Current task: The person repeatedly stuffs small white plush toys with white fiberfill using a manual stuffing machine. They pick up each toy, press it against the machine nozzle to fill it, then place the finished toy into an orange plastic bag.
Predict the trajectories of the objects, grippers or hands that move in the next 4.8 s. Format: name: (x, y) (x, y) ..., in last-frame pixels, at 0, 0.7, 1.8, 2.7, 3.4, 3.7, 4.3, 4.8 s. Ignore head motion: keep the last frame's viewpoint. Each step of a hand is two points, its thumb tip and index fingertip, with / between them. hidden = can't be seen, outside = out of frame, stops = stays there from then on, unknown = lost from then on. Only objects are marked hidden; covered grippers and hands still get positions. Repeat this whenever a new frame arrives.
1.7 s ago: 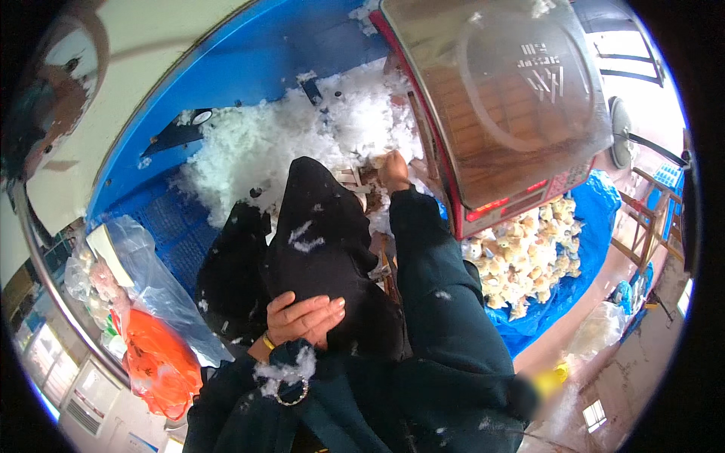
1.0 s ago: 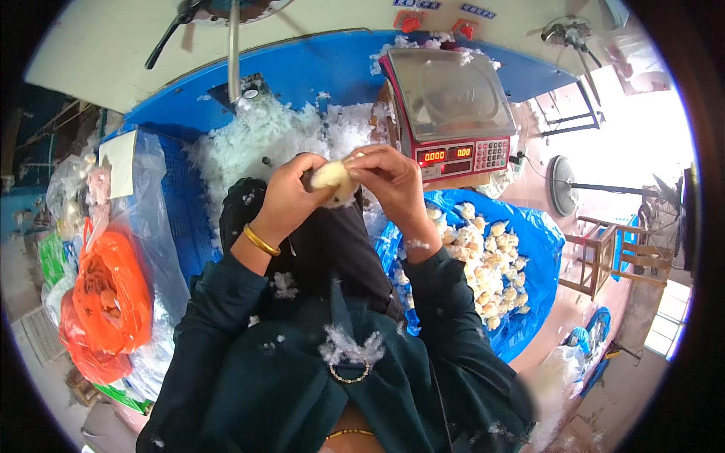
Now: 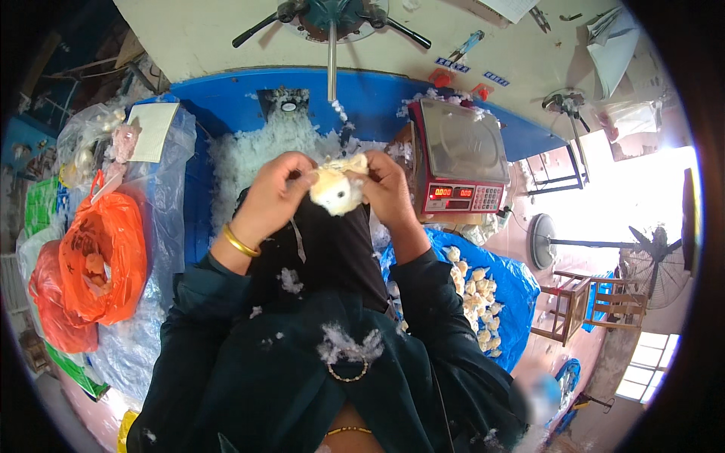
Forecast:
small cream plush toy: (336, 187) (332, 71) (327, 111) (351, 127) hidden hidden hidden hidden
small cream plush toy: hidden hidden hidden hidden hidden (112, 207) (276, 177) (304, 178)
left hand: (313, 180)/(310, 174) (323, 51)/(325, 57) (319, 92)/(313, 109) (332, 113)/(335, 111) (83, 277)/(86, 254) (104, 211)/(110, 215) (264, 172)/(269, 155) (288, 168)/(296, 157)
right hand: (347, 174)/(350, 168) (341, 45)/(341, 57) (344, 95)/(348, 103) (377, 109)/(379, 104) (461, 237)/(462, 239) (372, 187)/(373, 175) (284, 170)/(290, 169) (345, 142)/(336, 145)

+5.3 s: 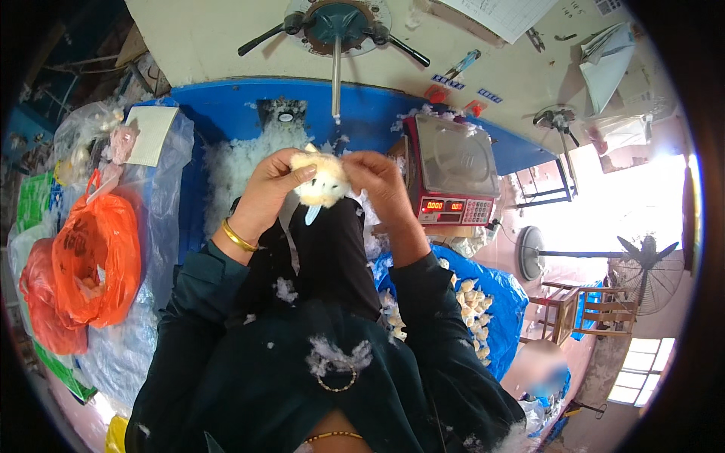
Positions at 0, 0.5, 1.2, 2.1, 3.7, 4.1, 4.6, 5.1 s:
small cream plush toy: (319, 180) (334, 164) (333, 112) (341, 121) hidden hidden hidden hidden
small cream plush toy: hidden hidden hidden hidden (202, 182) (303, 180) (334, 82) (333, 116)
left hand: (309, 168)/(316, 160) (318, 150)/(324, 147) (321, 89)/(324, 97) (324, 108)/(327, 115) (191, 153)/(193, 164) (292, 170)/(290, 169) (326, 57)/(328, 67) (325, 95)/(314, 104)
right hand: (346, 167)/(341, 167) (346, 146)/(344, 144) (352, 87)/(352, 93) (359, 99)/(361, 98) (262, 208)/(242, 183) (313, 173)/(319, 167) (347, 57)/(344, 65) (347, 93)/(354, 102)

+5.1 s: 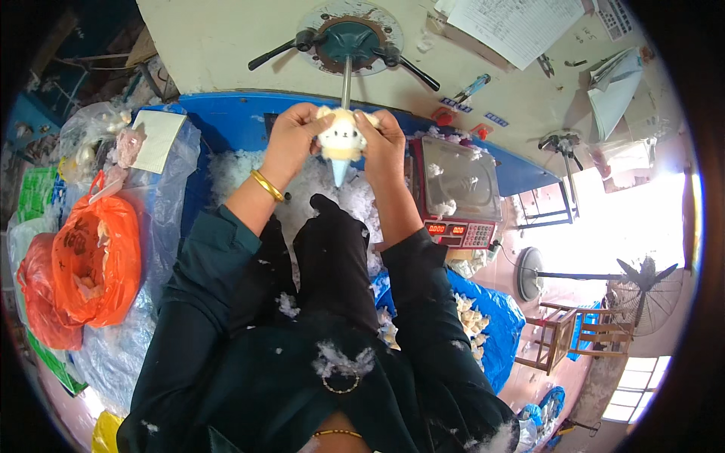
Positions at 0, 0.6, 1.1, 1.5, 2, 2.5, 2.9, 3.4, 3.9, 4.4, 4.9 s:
small cream plush toy: (341, 138) (331, 147) (337, 145) (351, 156) hidden hidden hidden hidden hidden hidden hidden
small cream plush toy: hidden hidden hidden hidden hidden (116, 217) (270, 206) (297, 219) (328, 195) (345, 104) (348, 142)
left hand: (334, 116)/(323, 125) (319, 123)/(316, 125) (351, 167)/(332, 113) (359, 181)/(338, 122) (106, 255)/(99, 254) (119, 218)/(112, 207) (278, 211)/(274, 187) (293, 211)/(303, 199) (321, 177)/(326, 173) (339, 86)/(336, 86) (334, 117)/(329, 120)
right hand: (356, 115)/(363, 125) (353, 130)/(361, 134) (363, 127)/(368, 134) (375, 149)/(379, 143) (463, 298)/(467, 302) (381, 224)/(379, 216) (284, 197)/(284, 187) (317, 198)/(320, 197) (340, 173)/(342, 175) (357, 75)/(354, 81) (360, 114)/(365, 123)

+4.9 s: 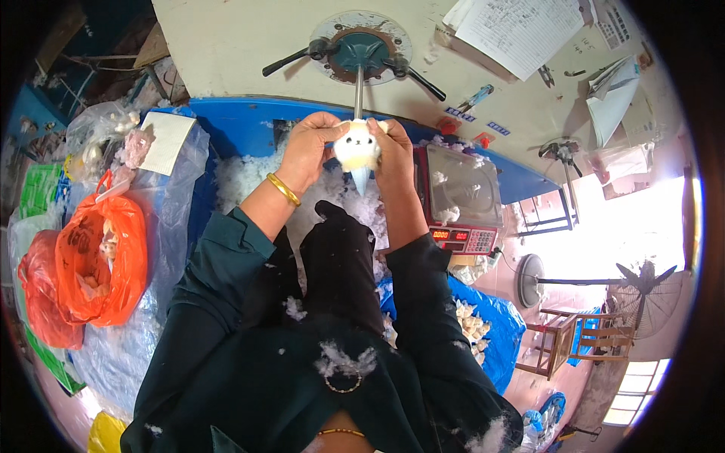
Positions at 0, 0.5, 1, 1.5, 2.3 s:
small cream plush toy: (358, 149) (360, 155) (345, 157) hidden hidden
small cream plush toy: hidden hidden hidden (108, 227) (197, 186)
left hand: (345, 125)/(340, 127) (346, 134)/(341, 137) (331, 138)/(327, 136) (108, 228)/(103, 226) (177, 196)/(180, 187)
right hand: (369, 122)/(375, 131) (374, 130)/(378, 130) (364, 145)/(369, 142) (465, 292)/(468, 292) (285, 233)/(282, 196)

